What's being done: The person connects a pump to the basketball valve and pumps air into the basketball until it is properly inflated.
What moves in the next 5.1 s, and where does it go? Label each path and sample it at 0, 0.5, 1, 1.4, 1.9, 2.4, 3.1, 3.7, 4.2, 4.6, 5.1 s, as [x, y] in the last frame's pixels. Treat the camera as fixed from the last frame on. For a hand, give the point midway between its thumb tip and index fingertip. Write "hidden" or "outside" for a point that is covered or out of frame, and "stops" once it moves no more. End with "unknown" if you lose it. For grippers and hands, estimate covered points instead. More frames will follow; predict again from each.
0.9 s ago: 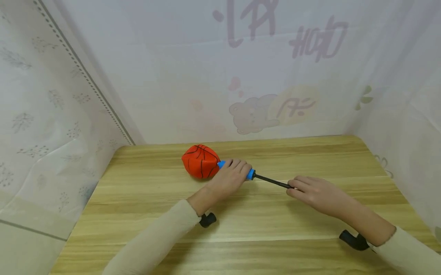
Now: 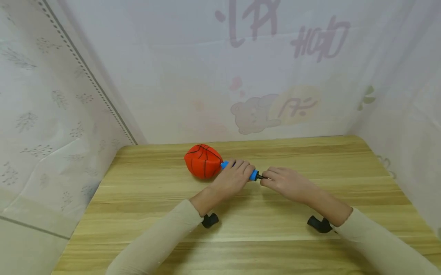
right hand: [261, 184] [278, 190] [288, 196] [273, 189] [259, 185] [274, 190] [282, 193] [260, 186] [268, 191] [284, 197] [269, 191]

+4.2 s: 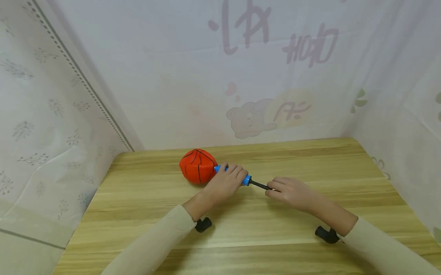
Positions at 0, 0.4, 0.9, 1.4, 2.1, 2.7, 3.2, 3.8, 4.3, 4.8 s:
right hand: [264, 194] [280, 199] [265, 194] [254, 191] [278, 202] [254, 192] [256, 192] [279, 203] [263, 196] [252, 192]

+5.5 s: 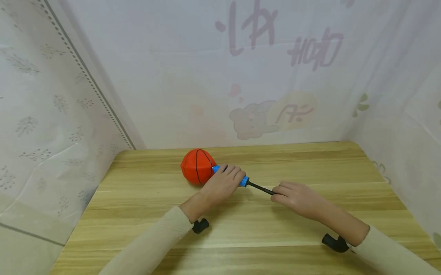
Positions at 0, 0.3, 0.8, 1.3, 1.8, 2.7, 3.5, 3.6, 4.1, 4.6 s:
right hand: [269, 201] [275, 203] [273, 199] [254, 192] [254, 193] [276, 198] [252, 190] [254, 190] [277, 199] [259, 192]

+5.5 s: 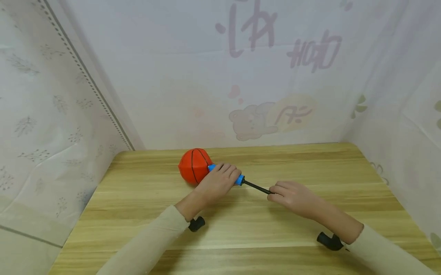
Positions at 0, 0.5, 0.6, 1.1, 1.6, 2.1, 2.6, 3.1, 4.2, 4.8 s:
right hand: [265, 199] [268, 198] [264, 197] [249, 191] [266, 196] [263, 194] [247, 188] [261, 194] [251, 191] [264, 196]

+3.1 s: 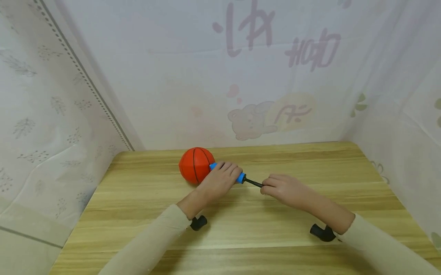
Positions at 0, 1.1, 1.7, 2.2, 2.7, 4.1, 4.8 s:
right hand: [260, 194] [250, 191] [263, 196] [269, 197] [253, 191] [262, 192] [252, 190]

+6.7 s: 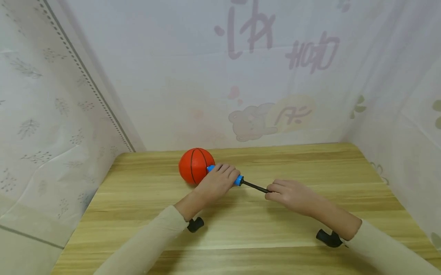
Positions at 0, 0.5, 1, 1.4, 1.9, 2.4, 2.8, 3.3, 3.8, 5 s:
right hand: [262, 197] [270, 199] [252, 192] [251, 191] [267, 199] [266, 197] [251, 192] [250, 191] [270, 201] [252, 194]

